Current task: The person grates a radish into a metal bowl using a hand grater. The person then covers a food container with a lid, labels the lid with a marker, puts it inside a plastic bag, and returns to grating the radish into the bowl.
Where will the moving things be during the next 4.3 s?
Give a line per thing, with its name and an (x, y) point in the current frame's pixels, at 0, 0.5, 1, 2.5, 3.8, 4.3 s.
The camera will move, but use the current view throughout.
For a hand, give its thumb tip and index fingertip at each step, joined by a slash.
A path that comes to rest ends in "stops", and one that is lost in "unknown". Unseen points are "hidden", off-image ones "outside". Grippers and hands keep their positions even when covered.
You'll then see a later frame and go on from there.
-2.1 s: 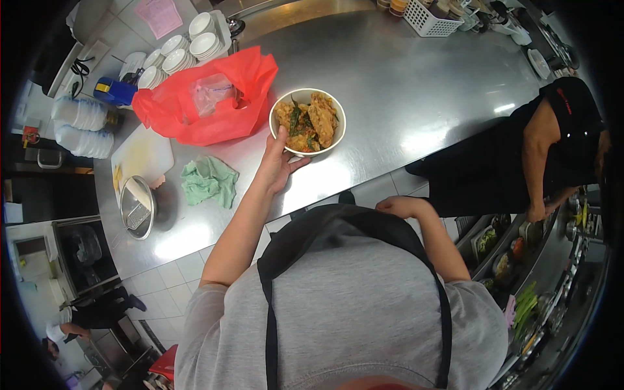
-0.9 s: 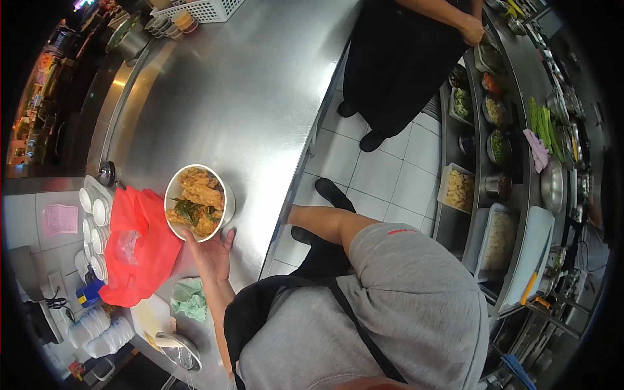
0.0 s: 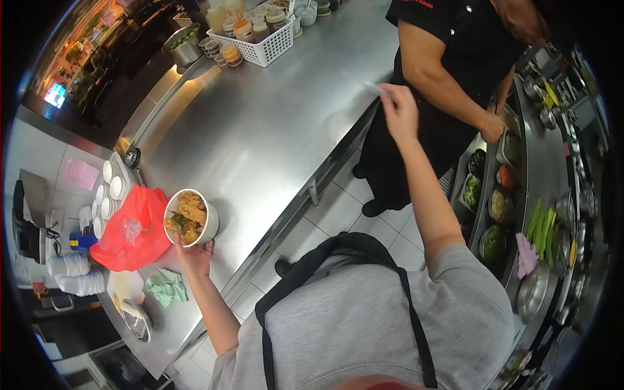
white paper bowl of fried food: (190, 218) (196, 191) (241, 69) outside outside outside
clear round plastic lid: (365, 84) (303, 59) stops
left hand: (175, 234)/(189, 227) (182, 208)/(197, 203) (218, 78)/(233, 80) outside outside outside
right hand: (381, 100)/(380, 92) (313, 68)/(307, 62) outside outside outside outside

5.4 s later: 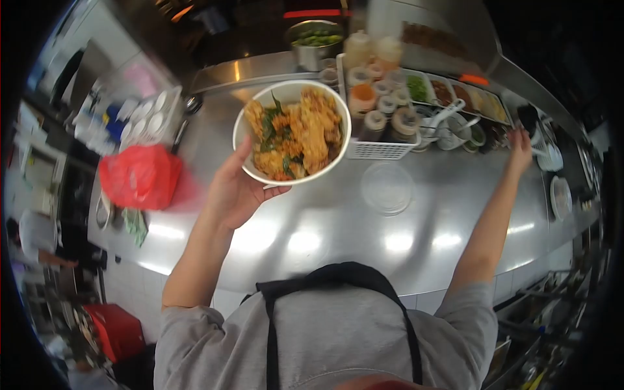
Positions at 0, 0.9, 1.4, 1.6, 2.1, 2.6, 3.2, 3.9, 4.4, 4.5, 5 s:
white paper bowl of fried food: (292, 133) (184, 241) (175, 246) (176, 244) (181, 235) (182, 241) (176, 231) stops
clear round plastic lid: (387, 187) (312, 219) (200, 230) (183, 237) (184, 231) (183, 237) (175, 230) stops
strip of clear tape: hidden hidden hidden hidden hidden hidden hidden hidden hidden (103, 125) (107, 141)
left hand: (245, 135)/(276, 136) (160, 242)/(174, 237) (147, 242)/(164, 236) (151, 240)/(161, 231) (163, 224)/(164, 211) (167, 232)/(160, 215) (119, 239)/(105, 230) (81, 176)/(80, 171) (105, 132)/(111, 126) (104, 132)/(111, 126) (108, 120)/(114, 121)
right hand: (516, 132)/(518, 129) (290, 242)/(294, 241) (186, 218)/(194, 210) (171, 228)/(177, 218) (173, 218)/(177, 207) (174, 218)/(176, 204) (132, 245)/(124, 227) (100, 197)/(104, 187) (105, 122)/(115, 119) (98, 123)/(105, 122) (89, 164)/(95, 168)

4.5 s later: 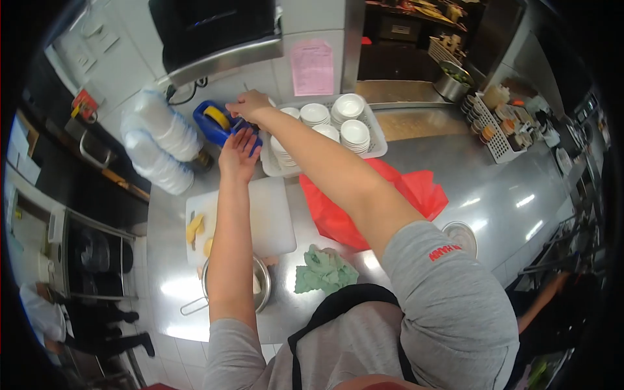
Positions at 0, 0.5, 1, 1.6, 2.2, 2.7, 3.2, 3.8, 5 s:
white paper bowl of fried food: (458, 240) (458, 240) (458, 240) (458, 240) (458, 240) (437, 245) (436, 246) (437, 237) (488, 242)
clear round plastic lid: (459, 239) (459, 239) (459, 239) (459, 239) (459, 239) (437, 244) (432, 246) (437, 236) (488, 240)
black and silver marker: hidden hidden hidden (388, 151) (388, 151) (388, 151) (388, 151) (388, 151) (494, 265)
strip of clear tape: (237, 121) (296, 143) (375, 176) (471, 248) (445, 245) (436, 243) (431, 245) (437, 234) hidden
left hand: (231, 136)/(244, 129) (237, 118)/(244, 124) (239, 138)/(235, 128) (433, 246)/(423, 238) (428, 247)/(427, 241) (421, 240)/(419, 241) (413, 245)/(416, 240) (415, 237)/(412, 237) (483, 275)/(481, 260)
right hand: (228, 114)/(237, 117) (347, 170)/(351, 182) (457, 214)/(456, 217) (503, 245)/(504, 250) (463, 246)/(464, 250) (460, 243)/(456, 251) (463, 230)/(444, 231) (442, 182)/(439, 178) (490, 269)/(492, 263)

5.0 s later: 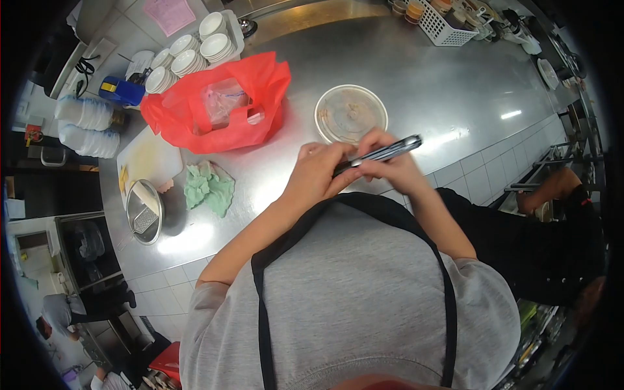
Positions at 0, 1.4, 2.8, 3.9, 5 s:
black and silver marker: (378, 155) (362, 97) (367, 100) (373, 93) (376, 86)
left hand: (355, 170)/(346, 146) (328, 127)/(311, 117) (328, 128)/(312, 119) stops
right hand: (363, 159)/(371, 151) (346, 93)/(343, 90) (346, 106)/(354, 113) (354, 97)/(361, 105) (361, 92)/(366, 98)

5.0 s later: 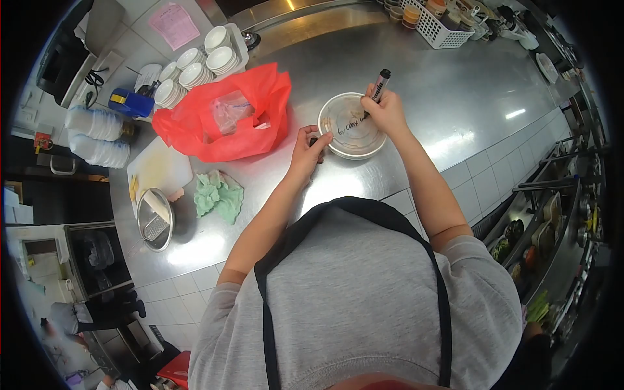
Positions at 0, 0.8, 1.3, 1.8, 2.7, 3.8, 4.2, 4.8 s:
black and silver marker: (376, 92) (380, 93) (383, 92) (382, 90) (388, 89) (346, 198) (331, 227) (384, 111)
left hand: (331, 134)/(319, 130) (330, 134)/(321, 131) (330, 134)/(322, 132) (330, 134)/(321, 131) (331, 141)/(305, 124) (327, 203)/(322, 162) (308, 285)/(294, 216) (151, 114)/(119, 118)
right hand: (362, 98)/(367, 104) (364, 96)/(369, 103) (366, 94)/(371, 102) (366, 95)/(368, 97) (365, 92)/(367, 96) (328, 209)/(320, 196) (311, 235)/(300, 241) (365, 113)/(365, 112)

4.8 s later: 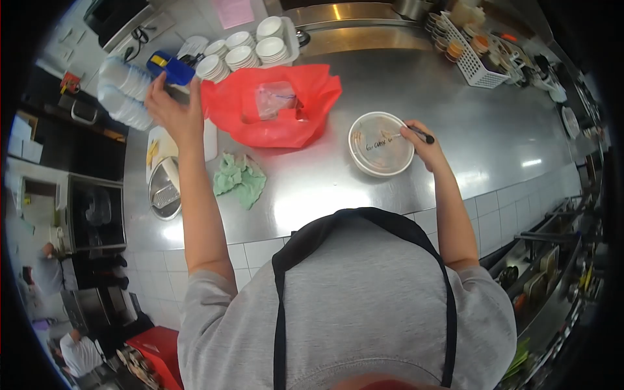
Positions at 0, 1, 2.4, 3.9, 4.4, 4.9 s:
white paper bowl of fried food: (381, 145) (262, 74) (269, 66) (349, 101) stops
clear round plastic lid: (381, 143) (259, 67) (266, 61) (348, 98) stops
red plastic bag: (271, 106) (251, 109) (285, 85) (329, 124) (325, 122) (320, 118)
black and silver marker: (419, 134) (296, 44) (402, 2) (257, 99) stops
left hand: (201, 79)/(168, 73) (198, 93)/(191, 78) (194, 39)/(189, 21) (268, 172)/(283, 156) unknown
right hand: (400, 131)/(400, 131) (279, 51)/(285, 47) outside unknown

